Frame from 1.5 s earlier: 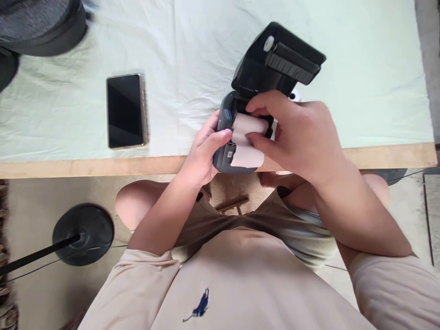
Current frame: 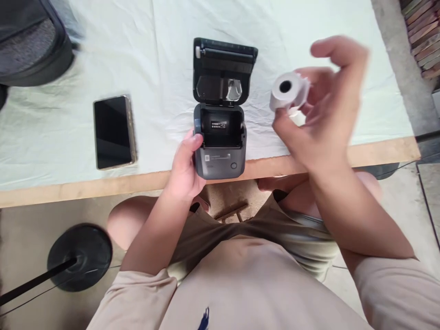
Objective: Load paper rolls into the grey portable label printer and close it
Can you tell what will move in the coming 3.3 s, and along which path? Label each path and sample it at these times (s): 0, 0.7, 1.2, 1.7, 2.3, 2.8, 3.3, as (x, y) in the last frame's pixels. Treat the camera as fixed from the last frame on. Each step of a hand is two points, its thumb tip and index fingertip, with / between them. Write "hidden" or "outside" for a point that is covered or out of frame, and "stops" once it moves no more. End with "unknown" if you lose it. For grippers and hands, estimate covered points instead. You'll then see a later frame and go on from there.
white paper roll with narrow core: (289, 93) (214, 139) (222, 160) (223, 164) (218, 138) (230, 139) hidden
left hand: (203, 127)/(213, 129) (210, 136)/(210, 131) (217, 155)/(208, 126) (194, 129)/(197, 130) (184, 125)/(198, 126) (212, 139)/(214, 123) (208, 132)/(210, 124)
right hand: (264, 122)/(283, 66) (221, 160)/(221, 164) (244, 120)/(241, 85) unknown

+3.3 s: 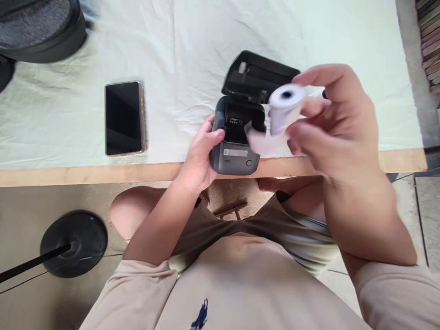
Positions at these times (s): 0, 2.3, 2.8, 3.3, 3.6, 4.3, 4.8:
thin paper roll with wide black core: (321, 94) hidden (344, 92) (331, 87) (246, 124) (233, 131) (235, 138)
left hand: (225, 126)/(227, 118) (207, 114)/(224, 114) (199, 115)/(226, 117) (216, 117)/(232, 119) (226, 124)/(226, 118) (230, 131)/(228, 121) (233, 150)/(223, 125)

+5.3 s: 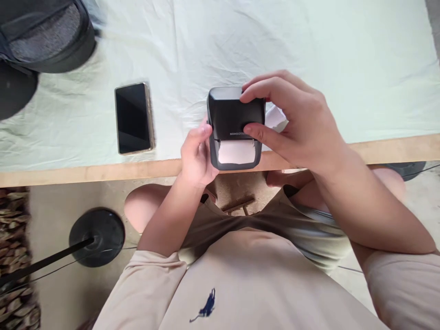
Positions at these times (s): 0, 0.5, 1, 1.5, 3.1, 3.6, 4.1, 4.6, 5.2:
grey portable label printer: (235, 127) (240, 127) (240, 123) (246, 126) (235, 120) (236, 121) (239, 120) (235, 115) (237, 125)
thin paper roll with wide black core: (236, 151) (240, 152) (241, 124) (249, 130) (339, 85) stops
white paper roll with narrow core: (275, 116) (275, 116) (275, 116) hidden hidden (302, 98) (274, 91) (236, 124) (240, 145)
left hand: (211, 117)/(222, 114) (212, 115)/(223, 122) (202, 111)/(230, 118) (233, 129)/(237, 121) (212, 113)/(226, 112) (217, 110)/(226, 115) (224, 111)/(232, 117) (218, 105)/(231, 118) (237, 139)/(225, 115)
right hand: (246, 130)/(239, 111) (250, 140)/(243, 115) (275, 95)/(290, 106) (256, 137)/(246, 119) unknown

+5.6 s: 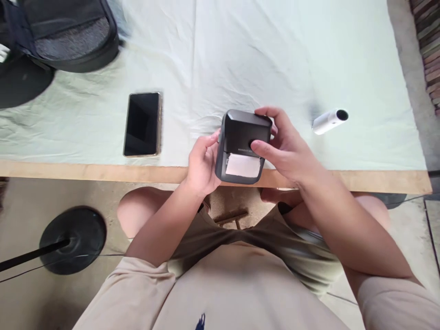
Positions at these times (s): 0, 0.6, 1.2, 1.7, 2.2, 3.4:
grey portable label printer: (243, 146) (245, 153) (248, 138) (242, 134) (240, 137) (245, 135)
thin paper roll with wide black core: (330, 121) (330, 121) (330, 121) (330, 121) (330, 121) (350, 109)
white paper roll with narrow core: (243, 166) (244, 169) (252, 145) (303, 99) (276, 130) (276, 130)
left hand: (221, 128)/(237, 129) (227, 133)/(233, 137) (242, 140)/(241, 131) (234, 129)/(235, 130) (228, 132)/(233, 130) (236, 130)/(237, 129)
right hand: (246, 145)/(251, 116) (250, 162)/(256, 120) (252, 145)/(247, 136) (294, 109)/(297, 87) (290, 129)/(293, 110) (308, 142)/(359, 78)

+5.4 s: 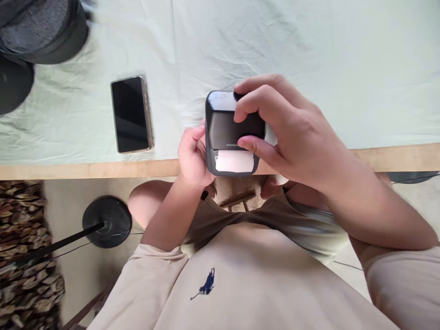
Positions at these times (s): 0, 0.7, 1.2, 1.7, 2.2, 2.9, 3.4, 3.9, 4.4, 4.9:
grey portable label printer: (234, 133) (237, 132) (240, 126) (248, 124) (236, 118) (235, 120) (233, 123) (241, 120) (235, 120) (238, 125)
thin paper roll with wide black core: (234, 161) (233, 157) (241, 124) (251, 130) (285, 110) (333, 81) stops
white paper roll with narrow core: (279, 108) (279, 108) (279, 108) (279, 108) (279, 108) (273, 101) (313, 60) (275, 94) (235, 127) (239, 130)
left hand: (209, 119)/(218, 132) (211, 118)/(212, 133) (206, 108)/(229, 115) (228, 120)/(234, 123) (206, 115)/(223, 121) (208, 117)/(222, 122) (207, 117)/(220, 120) (221, 112)/(230, 122) (217, 114)/(224, 127) (239, 145)/(225, 123)
right hand: (250, 135)/(231, 129) (258, 142)/(238, 118) (290, 83)/(293, 97) (267, 132)/(245, 109) unknown

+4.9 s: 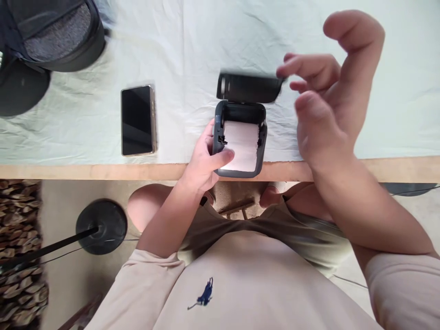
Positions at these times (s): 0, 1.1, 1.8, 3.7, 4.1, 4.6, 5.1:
thin paper roll with wide black core: (329, 95) (329, 95) (329, 95) hidden (253, 131) (240, 132) (238, 159)
white paper roll with narrow core: (241, 137) (239, 156) hidden (283, 120) stops
left hand: (240, 151)/(227, 129) (216, 124)/(218, 134) (234, 136)/(233, 122) (227, 127)/(232, 119) (230, 131)/(231, 125) (240, 143)/(229, 125) (226, 132)/(230, 116)
right hand: (292, 108)/(313, 20) (250, 142)/(252, 105) unknown

